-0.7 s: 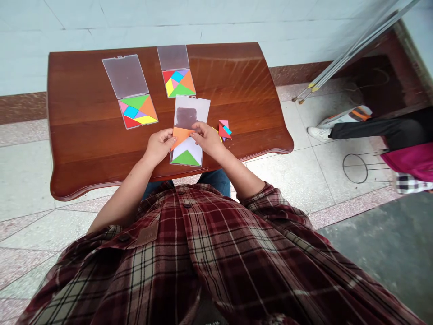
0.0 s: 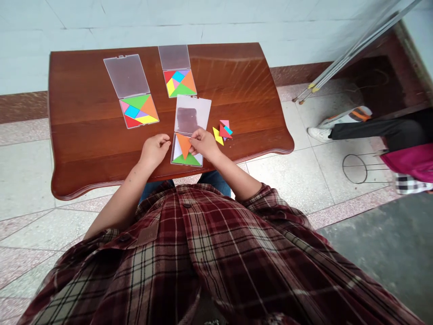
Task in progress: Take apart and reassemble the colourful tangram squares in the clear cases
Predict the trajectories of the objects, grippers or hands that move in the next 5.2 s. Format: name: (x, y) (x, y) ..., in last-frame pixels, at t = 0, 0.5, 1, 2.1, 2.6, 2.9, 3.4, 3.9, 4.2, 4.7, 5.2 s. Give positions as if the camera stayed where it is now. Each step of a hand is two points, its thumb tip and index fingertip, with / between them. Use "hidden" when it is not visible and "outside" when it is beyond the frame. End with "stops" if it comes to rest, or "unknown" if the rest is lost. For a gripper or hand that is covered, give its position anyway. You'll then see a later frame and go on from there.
red triangle: (223, 131) (223, 131) (223, 131) (223, 131) (223, 131) (223, 128) (225, 122) (199, 137) stops
left hand: (167, 144)/(169, 141) (172, 161)/(172, 149) (172, 164)/(174, 153) (176, 161)/(176, 152) (172, 149)/(173, 146) stops
right hand: (189, 141)/(192, 139) (183, 146)/(187, 145) (192, 143)/(190, 145) (210, 154)/(206, 151) (232, 138)/(228, 135) (221, 136)/(222, 127) (229, 124)/(226, 127) (201, 135)/(202, 135) (203, 134)/(204, 135) (207, 132)/(205, 133) (199, 139)/(198, 138)

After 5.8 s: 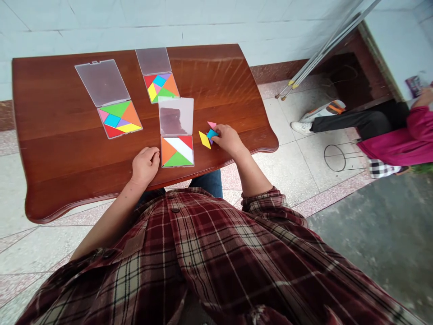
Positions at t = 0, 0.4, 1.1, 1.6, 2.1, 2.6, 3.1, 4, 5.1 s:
blue square: (212, 135) (212, 135) (189, 144) (195, 140) (222, 133) stops
yellow parallelogram: (204, 139) (204, 139) (204, 139) (204, 139) (204, 139) (199, 139) (172, 141) stops
right hand: (214, 138)/(213, 132) (211, 141)/(211, 132) (188, 151)/(188, 140) (193, 145)/(195, 135) (217, 135)/(221, 128) (203, 143)/(203, 136) (178, 145)/(175, 136) (177, 145)/(177, 141) (185, 134)/(180, 133)

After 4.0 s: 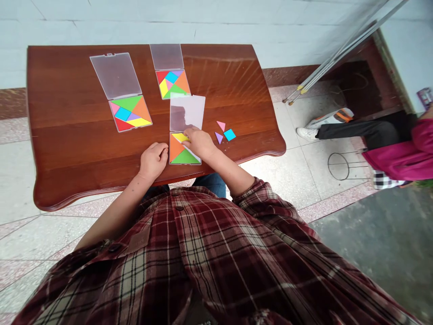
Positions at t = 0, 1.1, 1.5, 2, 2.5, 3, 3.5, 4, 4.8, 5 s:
blue square: (229, 135) (229, 135) (229, 135) (229, 135) (229, 135) (229, 132) (197, 145) (192, 148) stops
right hand: (185, 142)/(184, 138) (194, 131)/(188, 131) (187, 140)/(184, 137) (185, 139)/(182, 137) (205, 130)/(199, 129) (227, 138)/(230, 131) (198, 149)/(198, 140) (198, 147)/(198, 141) (224, 136)/(223, 135) (218, 139)/(219, 136)

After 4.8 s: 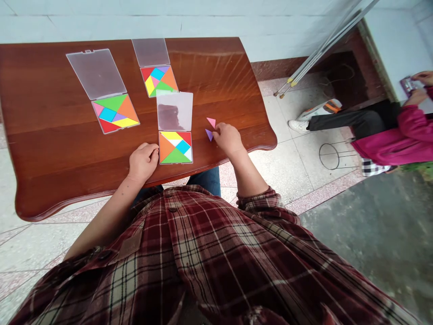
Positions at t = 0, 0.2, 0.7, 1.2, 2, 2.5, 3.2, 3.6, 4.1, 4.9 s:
small pink triangle: (212, 122) (212, 122) (212, 122) (212, 122) (212, 122) (211, 126) (218, 120) (218, 120) (179, 134) (175, 142)
right hand: (214, 133)/(214, 132) (209, 136)/(210, 134) (210, 140)/(211, 136) (208, 139)/(209, 139) (211, 123)/(211, 121) (210, 125)/(210, 124) (219, 124)/(215, 120) (221, 123)/(215, 120) (185, 138)/(179, 138) (179, 136)/(173, 139)

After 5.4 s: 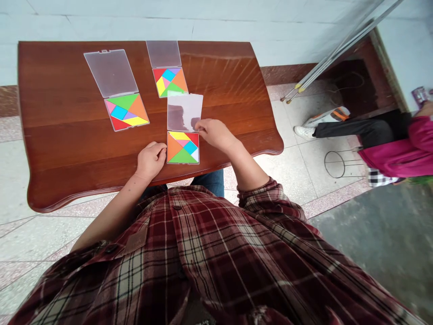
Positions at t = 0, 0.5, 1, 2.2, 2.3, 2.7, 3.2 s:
small purple triangle: hidden (217, 139) (213, 141) (196, 155) stops
right hand: (202, 132)/(194, 133) (217, 144)/(218, 141) (211, 146)/(212, 143) (196, 152)/(194, 156) (197, 150)/(195, 154) (201, 147)/(197, 151) (207, 145)/(201, 146)

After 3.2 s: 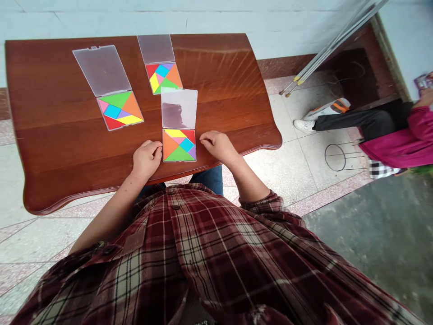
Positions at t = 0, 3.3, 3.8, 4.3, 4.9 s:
left hand: (159, 149)/(163, 149) (162, 155)/(166, 156) (163, 155)/(167, 156) (157, 149)/(160, 150) (163, 128)/(164, 117)

